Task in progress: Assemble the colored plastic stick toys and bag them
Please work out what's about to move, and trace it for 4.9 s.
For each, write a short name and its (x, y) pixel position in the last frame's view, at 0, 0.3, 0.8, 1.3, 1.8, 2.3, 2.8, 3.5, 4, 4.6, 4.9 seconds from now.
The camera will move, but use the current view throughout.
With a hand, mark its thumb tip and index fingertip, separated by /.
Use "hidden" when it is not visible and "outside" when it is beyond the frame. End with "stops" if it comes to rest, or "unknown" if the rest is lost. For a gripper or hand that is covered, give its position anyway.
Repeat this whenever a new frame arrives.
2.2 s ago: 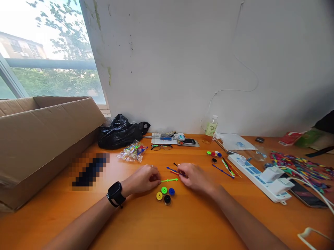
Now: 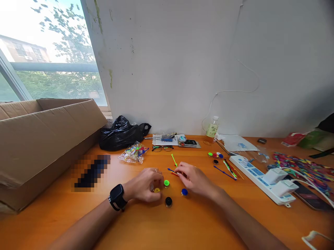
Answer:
green plastic arrow stick: (176, 163) (174, 163) (173, 162) (172, 172) (169, 161) (173, 160) (172, 162) (171, 162) (171, 162) (167, 165) (175, 159)
black plastic disc: (169, 201) (168, 201) (147, 168) (148, 169) (148, 171) (148, 171) (148, 171) (148, 171) (148, 171) (148, 171) hidden
blue plastic disc: (184, 192) (184, 192) (184, 192) (184, 189) (171, 183) (147, 171) (140, 186) hidden hidden (141, 173) (141, 173)
yellow plastic disc: (157, 190) (157, 191) (156, 191) (156, 191) (156, 191) (156, 191) (156, 191) (151, 178) (152, 177) (152, 177) hidden
white plastic disc: (150, 189) (150, 189) (150, 189) (150, 189) (150, 189) (150, 189) (150, 189) (150, 189) (147, 181) (148, 182) hidden
left hand: (161, 196)/(162, 191) (171, 209)/(169, 207) (150, 168)/(152, 171) (166, 182)/(163, 183) (172, 190)/(172, 187) (149, 172)/(143, 171) (157, 180)/(148, 179) (153, 187)/(149, 181) (145, 187)/(146, 181) (151, 180)/(153, 172) (162, 180)/(163, 179)
right hand: (178, 173)/(174, 176) (176, 176)/(175, 178) (176, 173)/(172, 175) (183, 191)/(176, 180) (169, 182)/(172, 171) (171, 175)/(172, 168) (170, 176)/(171, 169) (170, 177)/(170, 171) (170, 178)/(170, 172) (177, 170)/(171, 172) (184, 164)/(180, 166)

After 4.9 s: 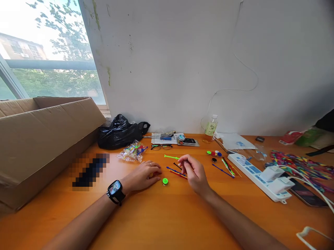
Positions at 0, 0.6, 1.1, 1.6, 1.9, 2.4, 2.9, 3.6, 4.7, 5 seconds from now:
green plastic arrow stick: (173, 158) (168, 164) (168, 172) (165, 175) (168, 173) (168, 168) (164, 172) (167, 177) (168, 178) (169, 178)
left hand: (161, 178)/(161, 177) (161, 169)/(160, 165) (167, 175)/(165, 181) (165, 180)/(161, 185) (168, 182)/(165, 186) (169, 176)/(167, 178) (164, 172)/(163, 169) (159, 178)/(160, 184) (159, 180)/(161, 186) (163, 180)/(163, 186)
right hand: (183, 162)/(178, 164) (178, 165)/(177, 165) (169, 174)/(171, 171) (166, 182)/(166, 182) (167, 179)/(168, 182) (172, 166)/(174, 171) (167, 173)/(169, 174) (168, 176)/(170, 179) stops

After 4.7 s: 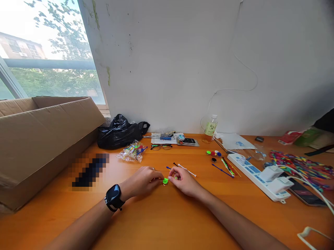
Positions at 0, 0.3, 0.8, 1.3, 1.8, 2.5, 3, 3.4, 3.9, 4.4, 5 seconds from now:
green plastic disc: (165, 181) (166, 181) (166, 181) (166, 182) (166, 182) (165, 184) (165, 181) (165, 179) (166, 176) stops
left hand: (159, 180)/(161, 187) (163, 181)/(163, 187) (164, 181)/(160, 189) (163, 182)/(159, 190) (161, 183)/(160, 189) (161, 184)/(161, 188) (165, 182)/(167, 185) (166, 180)/(165, 184) (163, 177)/(169, 175) (163, 178)/(162, 180) (162, 175)/(163, 175)

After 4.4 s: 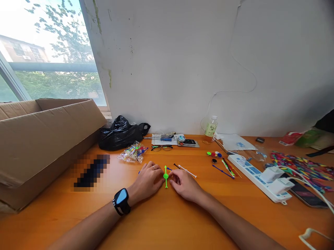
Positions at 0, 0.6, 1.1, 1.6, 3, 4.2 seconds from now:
red plastic disc: hidden hidden (154, 173) (152, 172) hidden (173, 179)
left hand: (163, 178)/(163, 181) (163, 176)/(163, 176) (155, 173)/(160, 172) (153, 174)/(152, 176) (177, 207)/(176, 210) (170, 189)/(174, 189)
right hand: (171, 180)/(169, 181) (171, 177)/(169, 175) (177, 170)/(176, 171) (182, 169)/(181, 171) (183, 168)/(179, 168) (182, 168)/(177, 166)

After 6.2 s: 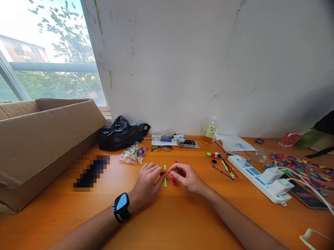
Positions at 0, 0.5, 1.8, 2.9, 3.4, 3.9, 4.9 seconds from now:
red plastic arrow stick: (169, 172) (168, 171) (169, 168) (171, 176) (171, 176) (173, 171) (174, 180)
left hand: (166, 174)/(165, 179) (165, 172)/(164, 175) (163, 172)/(164, 166) (163, 176)/(166, 172) (165, 180)/(172, 179) (168, 183)/(173, 184) (168, 184)/(172, 185)
right hand: (169, 172)/(170, 175) (170, 171)/(173, 172) (172, 167)/(173, 169) (172, 177)/(173, 177) (172, 177)/(172, 175) (172, 174)/(173, 174) (172, 178)/(174, 178)

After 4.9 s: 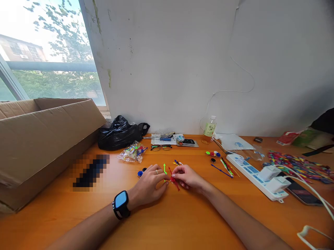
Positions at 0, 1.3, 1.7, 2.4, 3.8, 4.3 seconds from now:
red plastic disc: (173, 179) (173, 181) (173, 181) (172, 179) (167, 174) (166, 171)
red plastic arrow stick: (174, 178) (172, 179) (174, 180) (172, 177) (168, 173) (168, 173)
left hand: (167, 182)/(171, 183) (163, 177)/(169, 177) (162, 176)/(165, 178) (162, 175)/(164, 179) (166, 177)/(169, 173) (164, 175)/(167, 170)
right hand: (171, 176)/(174, 176) (169, 179)/(173, 174) (169, 179)/(174, 174) (170, 184)/(173, 179) (171, 178)/(167, 172) (169, 178)/(167, 171)

